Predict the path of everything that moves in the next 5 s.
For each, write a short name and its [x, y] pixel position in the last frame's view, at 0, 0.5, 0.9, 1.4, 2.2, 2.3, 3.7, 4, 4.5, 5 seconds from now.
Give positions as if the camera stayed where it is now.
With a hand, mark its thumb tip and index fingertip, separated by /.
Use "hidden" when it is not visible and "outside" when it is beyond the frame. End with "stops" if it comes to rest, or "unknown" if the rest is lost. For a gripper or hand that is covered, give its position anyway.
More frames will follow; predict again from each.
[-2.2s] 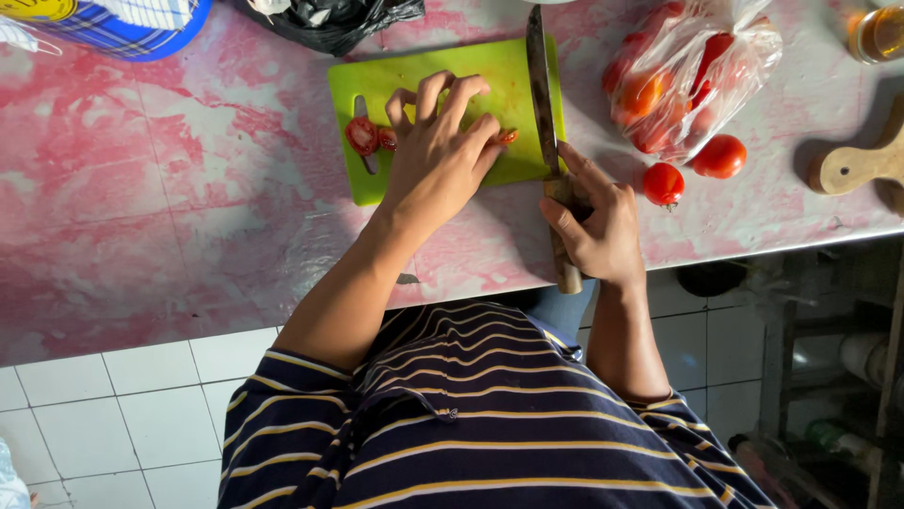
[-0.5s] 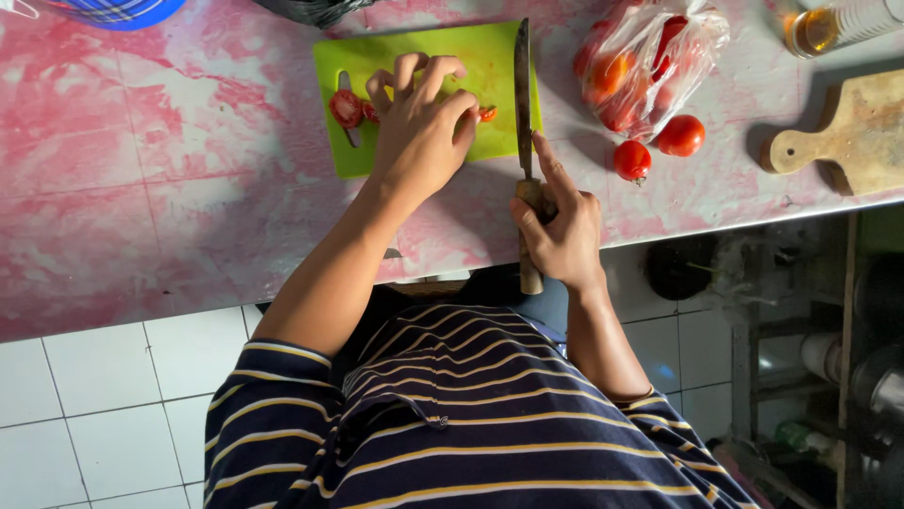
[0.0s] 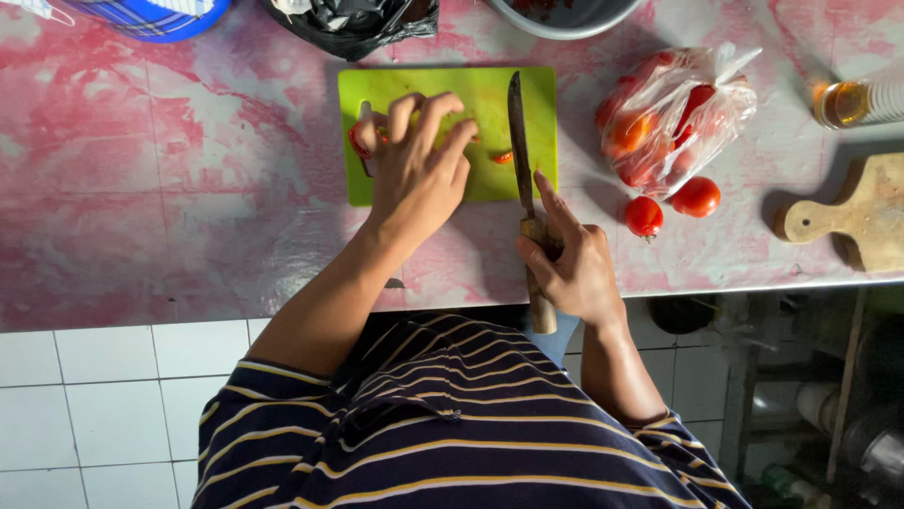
wooden-handled knife: [527, 201] [526, 199] [520, 182] [516, 182] [504, 181] [508, 175] [515, 193] [512, 206] [512, 201] [512, 192]
small tomato strip: [503, 157] [503, 157] [504, 158] [504, 158] [506, 154] [506, 154] [512, 161] [517, 161] [527, 152] [527, 152]
thin tomato strip: hidden hidden hidden hidden hidden hidden [476, 143] [477, 141] [494, 158] [497, 157]
left hand: [455, 153]/[464, 136] [503, 168]/[508, 153] [502, 167]/[504, 153] [497, 166]/[500, 152] [494, 168]/[501, 151] [493, 166]/[501, 147] [472, 150]/[474, 136] [472, 146]/[467, 142] [486, 167]/[488, 155] [486, 167]/[488, 159]
right hand: [523, 242]/[541, 167] [518, 241]/[528, 177] [514, 221]/[521, 155] [508, 222]/[521, 157] [495, 225]/[513, 157] [501, 220]/[514, 151] [503, 236]/[523, 168] [505, 249]/[519, 186] [504, 244]/[517, 180] [504, 231]/[515, 168]

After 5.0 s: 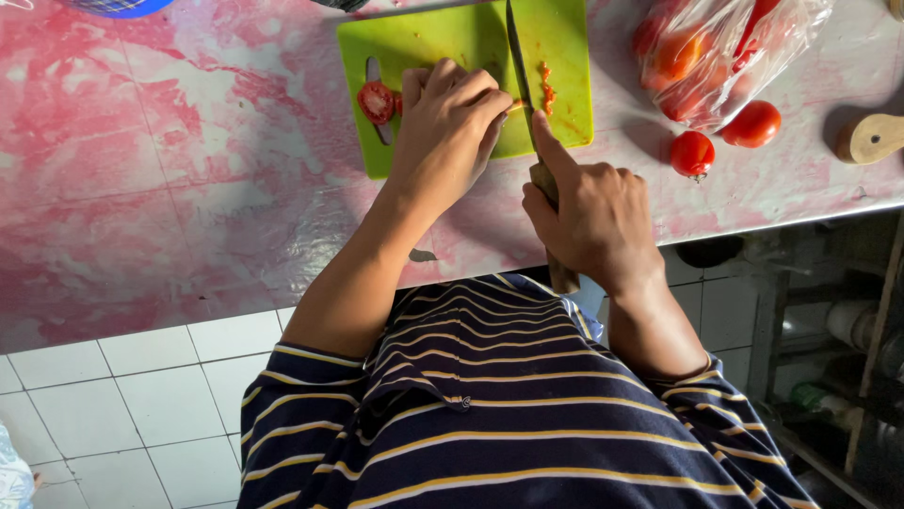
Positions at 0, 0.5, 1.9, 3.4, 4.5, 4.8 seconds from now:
wooden-handled knife: [535, 143] [523, 144] [519, 155] [533, 155] [595, 104] [597, 112]
thin tomato strip: [516, 103] hidden [510, 105] hidden [600, 86] [600, 86]
left hand: [503, 116]/[506, 106] [503, 113]/[508, 103] [497, 112]/[501, 102] [485, 118]/[481, 104] outside outside
right hand: [529, 188]/[538, 115] [514, 195]/[527, 121] [507, 204]/[523, 132] [526, 200]/[537, 129] [585, 160]/[613, 84] [587, 164]/[616, 88]

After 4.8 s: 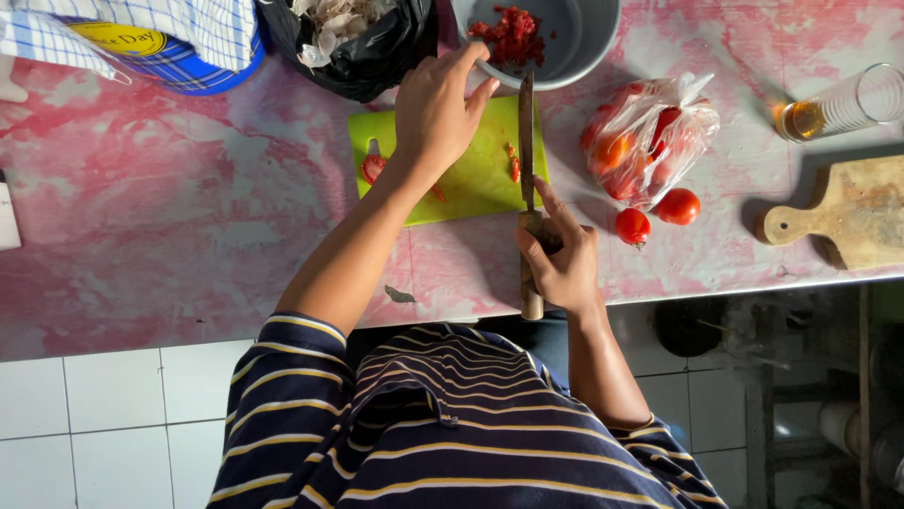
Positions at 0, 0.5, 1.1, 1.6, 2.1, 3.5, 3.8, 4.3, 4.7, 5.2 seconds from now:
wooden-handled knife: [528, 195] [528, 196] [511, 205] [495, 244] [501, 229] [490, 209] [499, 220] [488, 211] [480, 223] [482, 225]
gray plastic bowl: [535, 18] [502, 31] [470, 83] stops
tomato slice: [438, 192] [438, 192] [438, 192] [434, 180] [452, 170] [470, 175] [471, 181] stops
left hand: [496, 85]/[484, 57] [457, 110]/[443, 55] [390, 159]/[361, 123] [446, 191]/[428, 176] [446, 175]/[440, 170] [468, 189]/[468, 182] [464, 190]/[466, 186] [461, 190]/[469, 182] [463, 189]/[465, 182] [461, 184]/[461, 181]
right hand: [523, 235]/[541, 179] [523, 235]/[541, 179] [508, 245]/[522, 189] [499, 281]/[500, 226] [502, 264]/[504, 209] [485, 240]/[488, 189] [498, 245]/[500, 198] [482, 241]/[487, 187] [475, 255]/[480, 204] [476, 260]/[484, 209]

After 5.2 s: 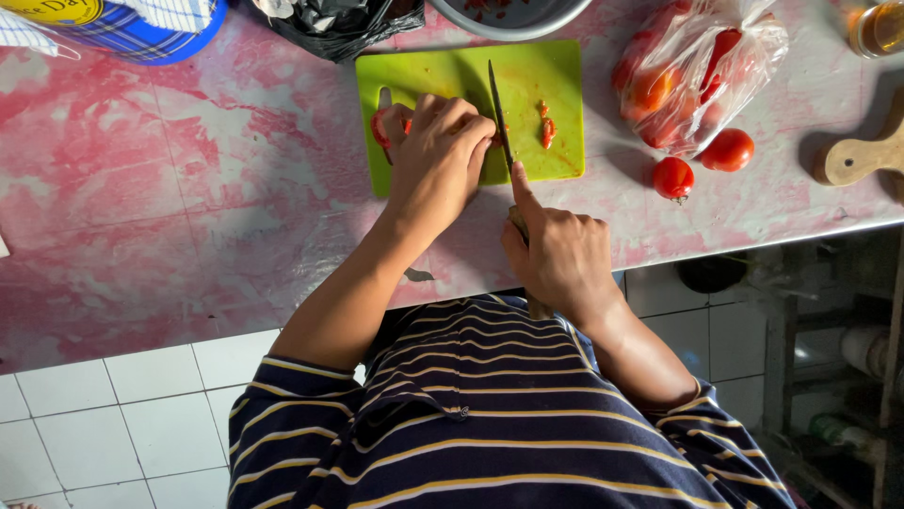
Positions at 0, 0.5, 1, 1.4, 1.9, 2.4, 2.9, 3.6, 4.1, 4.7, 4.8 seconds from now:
wooden-handled knife: [514, 185] [542, 189] [530, 194] [522, 190] [523, 194] [514, 179] [510, 181] [509, 170] stops
right hand: [508, 226]/[515, 166] [536, 225]/[549, 162] [527, 234]/[538, 171] [517, 230]/[528, 167] [517, 232]/[529, 171] [507, 217]/[515, 159] [497, 222]/[515, 162] [500, 211]/[514, 148] [497, 210]/[510, 149] [494, 204]/[508, 139] [501, 209]/[511, 144]

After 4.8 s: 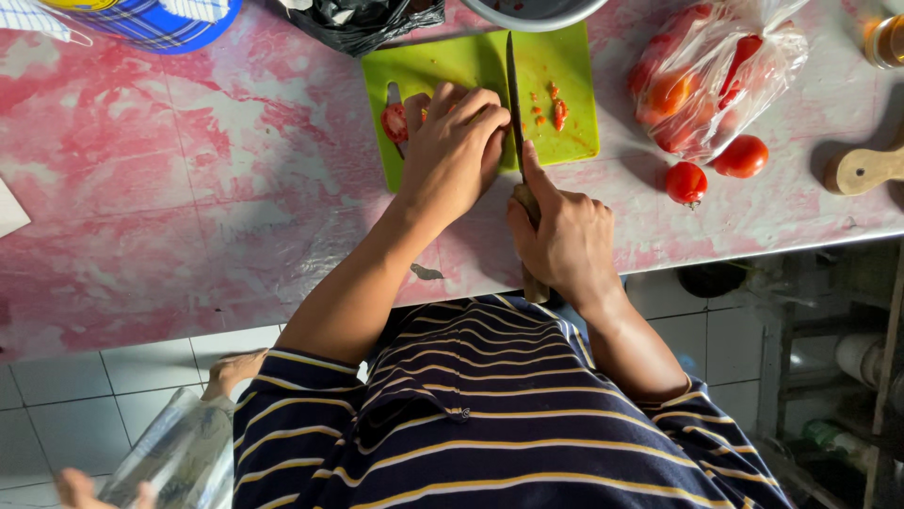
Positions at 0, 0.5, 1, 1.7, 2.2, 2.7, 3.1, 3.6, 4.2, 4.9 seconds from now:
wooden-handled knife: [521, 164] [550, 180] [532, 165] [530, 184] [523, 182] [519, 180] [520, 165] [561, 172] [567, 174] [534, 173]
left hand: [497, 135]/[505, 120] [508, 138]/[509, 130] [505, 136]/[510, 133] [510, 144]/[509, 137] [501, 147]/[505, 137] [498, 147]/[502, 142] [491, 142]/[496, 129] [476, 123]/[472, 100] [494, 138]/[489, 137] [498, 146]/[510, 134]
right hand: [513, 206]/[527, 142] [541, 221]/[556, 158] [524, 204]/[533, 137] [519, 224]/[530, 160] [513, 225]/[529, 164] [508, 223]/[520, 159] [515, 206]/[526, 143] [552, 208]/[569, 151] [563, 214]/[577, 158] [527, 213]/[539, 152]

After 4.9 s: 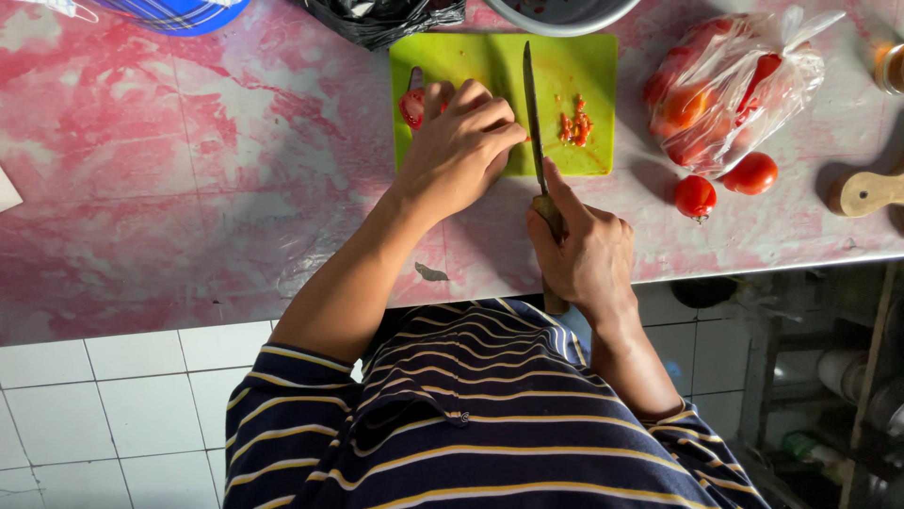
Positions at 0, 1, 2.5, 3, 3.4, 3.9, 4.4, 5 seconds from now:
right hand: [532, 217]/[546, 157] [526, 219]/[541, 161] [525, 217]/[543, 165] [515, 206]/[535, 153] [513, 205]/[533, 151] [521, 198]/[539, 145] [520, 202]/[536, 150] [518, 209]/[532, 158]

